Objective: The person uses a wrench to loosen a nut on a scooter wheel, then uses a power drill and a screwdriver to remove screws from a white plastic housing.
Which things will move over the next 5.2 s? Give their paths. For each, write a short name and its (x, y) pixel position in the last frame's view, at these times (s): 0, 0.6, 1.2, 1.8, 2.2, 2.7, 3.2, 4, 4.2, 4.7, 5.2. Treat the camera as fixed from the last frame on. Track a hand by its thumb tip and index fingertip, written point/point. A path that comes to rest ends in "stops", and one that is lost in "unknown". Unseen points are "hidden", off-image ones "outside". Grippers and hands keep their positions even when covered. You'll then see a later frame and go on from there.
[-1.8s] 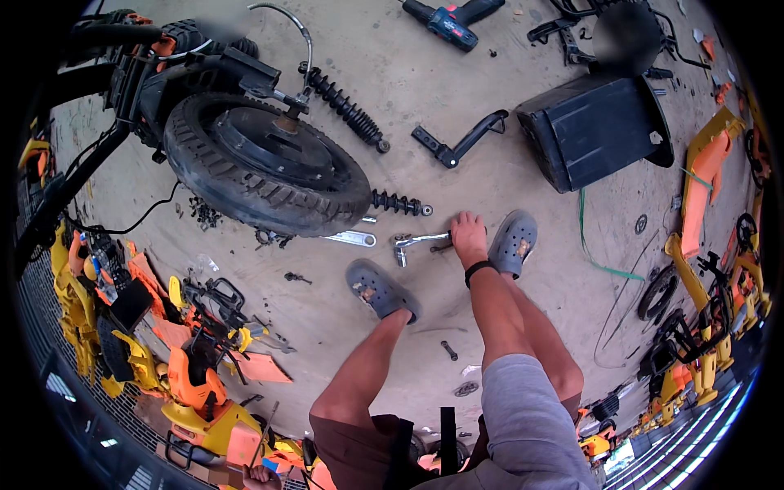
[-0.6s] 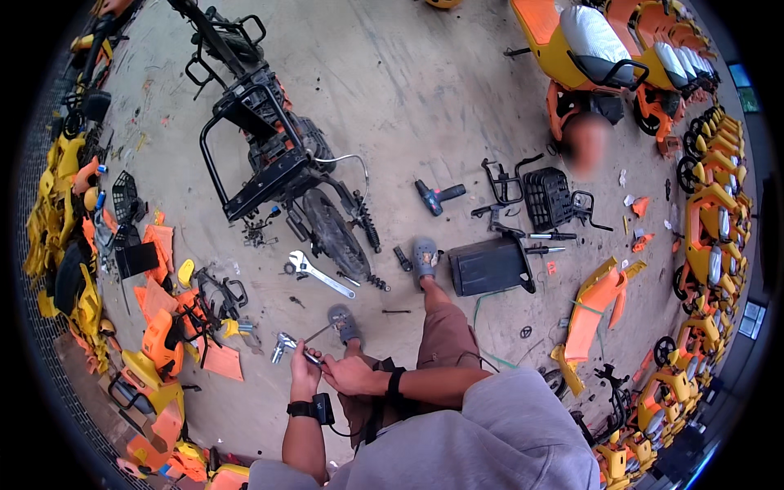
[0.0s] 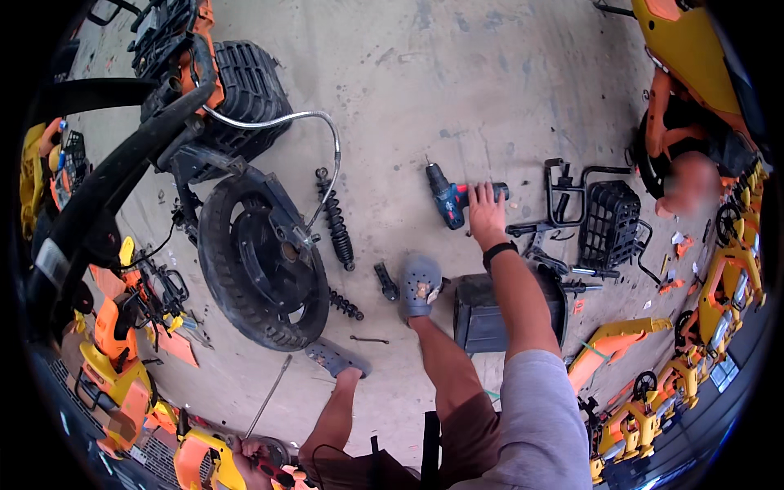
red-handled ratchet wrench: (272, 470) outside outside (506, 462) (506, 460) (473, 459) (504, 468) (503, 475) (509, 475) (511, 483) (506, 481)
T-handle socket wrench: (267, 399) (249, 440) outside (493, 462) hidden hidden hidden hidden (508, 474) hidden hidden
blue cordless drill: (456, 196) (467, 234) (538, 383) (304, 481) outside outside hidden hidden hidden hidden outside
left hand: (236, 442)/(244, 451) (235, 477)/outside outside (519, 463)/(518, 466) (529, 458)/(520, 462) (496, 456)/(485, 459) (524, 465)/(513, 468) (512, 474)/(508, 474) (518, 473)/(513, 475) (521, 482)/(514, 481) (512, 481)/(508, 480)
right hand: (471, 207)/(471, 185) (482, 257)/(494, 232) (561, 390)/(588, 352) (329, 482)/(311, 470) (320, 488)/(304, 479) outside outside outside outside outside outside

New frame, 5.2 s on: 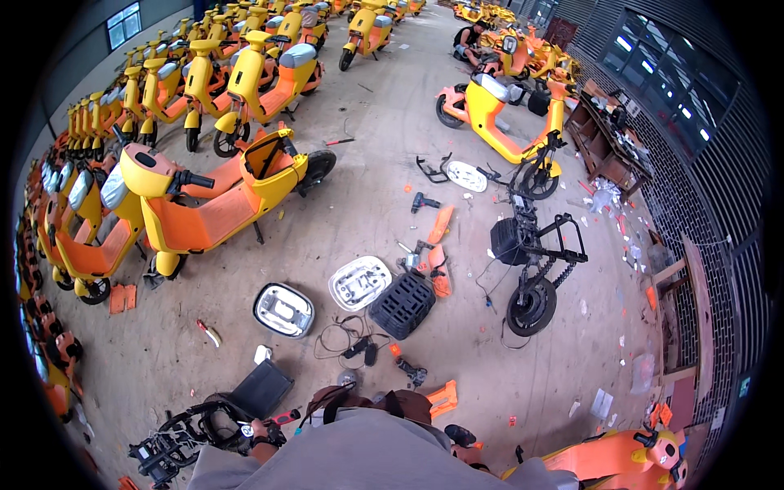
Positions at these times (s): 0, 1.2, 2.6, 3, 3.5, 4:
red-handled ratchet wrench: (272, 423) (371, 395) (341, 264) (317, 196) (288, 224) (296, 243)
T-handle socket wrench: hidden (394, 379) (321, 256) (297, 189) (285, 216) hidden
blue cordless drill: (461, 436) (538, 307) (404, 173) (397, 166) (453, 228) (431, 223)
left hand: (258, 411)/(267, 416) (359, 397)/(366, 397) (311, 267)/(326, 262) (290, 194)/(303, 196) (272, 220)/(277, 221) (293, 235)/(298, 235)
right hand: (453, 446)/(463, 452) (541, 309)/(547, 312) (409, 172)/(415, 174) (400, 167)/(406, 168) (445, 221)/(452, 223) (429, 217)/(437, 218)

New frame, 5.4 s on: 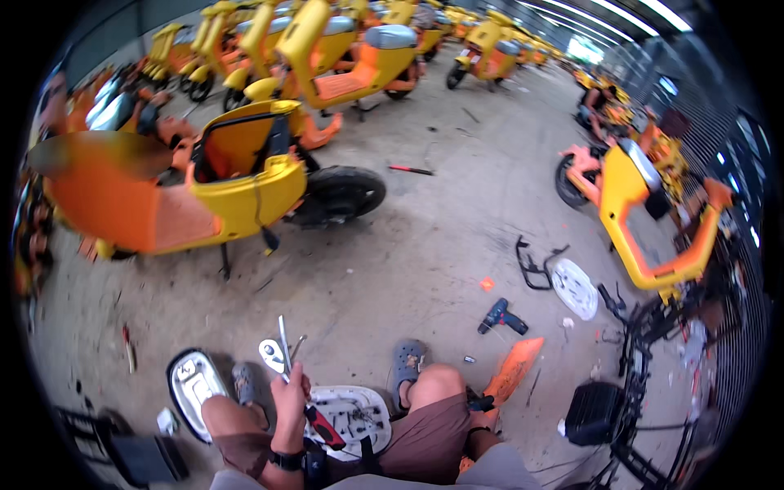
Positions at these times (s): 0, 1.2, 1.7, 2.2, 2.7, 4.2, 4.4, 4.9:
red-handled ratchet wrench: (300, 398) (315, 418) (339, 401) (326, 385) (334, 391) (331, 429) (331, 429) hidden
T-handle socket wrench: (289, 349) (294, 373) (324, 378) (303, 384) (318, 380) (377, 360) (369, 360) (365, 359)
blue cordless drill: (480, 404) (474, 453) hidden hidden hidden hidden hidden hidden
left hand: (299, 364)/(304, 380) (309, 386)/(316, 395) (345, 388)/(346, 390) (332, 398)/(334, 392) (337, 404)/(335, 389) (326, 423)/(326, 422) (312, 416)/(313, 418) (159, 443)/(162, 438)
right hand: (466, 422)/(472, 415) (504, 408)/(503, 399) (343, 422)/(345, 417) (345, 379)/(332, 384) (342, 373)/(330, 375) (388, 357)/(382, 364) (380, 357)/(376, 366) (381, 349)/(379, 358)

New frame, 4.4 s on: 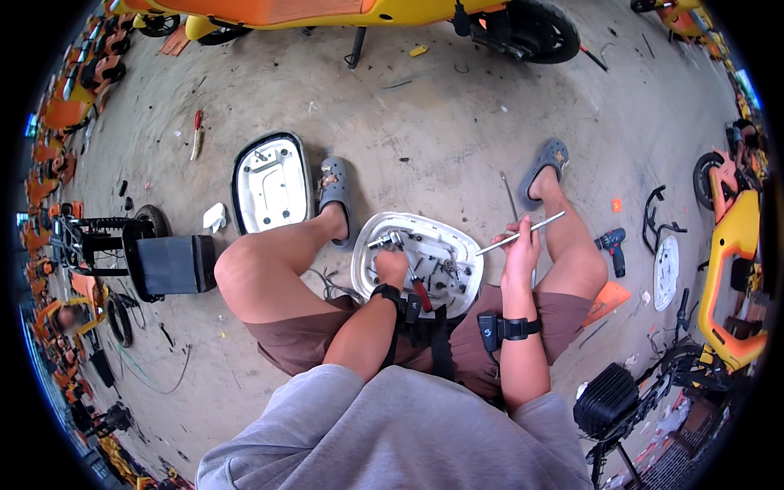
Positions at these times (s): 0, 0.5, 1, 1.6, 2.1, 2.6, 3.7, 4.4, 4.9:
T-handle socket wrench: (513, 214) (499, 210) (518, 226) (537, 219) (612, 180) (596, 187) (545, 171) (554, 220) (592, 306)
white plastic housing with black rim: (272, 184) (272, 184) (279, 193) (204, 137) (404, 106) (452, 170) (456, 177) stops
left hand: (396, 249)/(394, 252) (194, 248)/(202, 241) (302, 229)/(308, 229) (195, 211)/(208, 204) (315, 149)/(321, 157) (396, 185)/(395, 187) unknown
right hand: (528, 217)/(517, 225) (524, 208)/(515, 217) (542, 226)/(533, 232) (553, 233)/(539, 234) (631, 209)/(613, 210) (610, 217)/(594, 215) (571, 197)/(562, 192) (561, 225)/(555, 212) (595, 345)/(589, 327)

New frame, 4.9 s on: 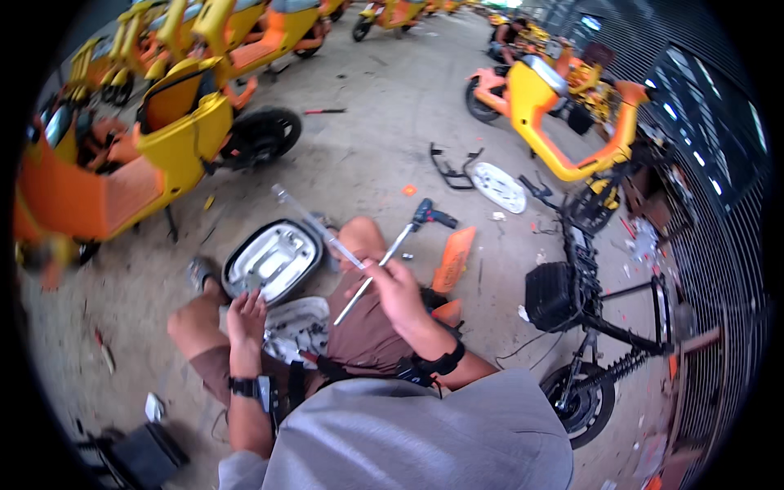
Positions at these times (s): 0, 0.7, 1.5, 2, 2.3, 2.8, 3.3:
T-handle socket wrench: (337, 245) (301, 231) (298, 229) (298, 230) (296, 231) (292, 225) (286, 212)
left hand: (242, 296)/(247, 291) (336, 391)/(325, 368) (223, 249)/(226, 245) (229, 248)/(230, 247) (231, 247)/(232, 246) (244, 237)/(244, 232) (283, 217)/(274, 206)
right hand: (369, 261)/(356, 258) (322, 217)/(319, 219) (306, 209)/(308, 208) (305, 214)/(309, 214) (300, 218)/(305, 217) (289, 205)/(295, 202) (290, 206)/(295, 207)

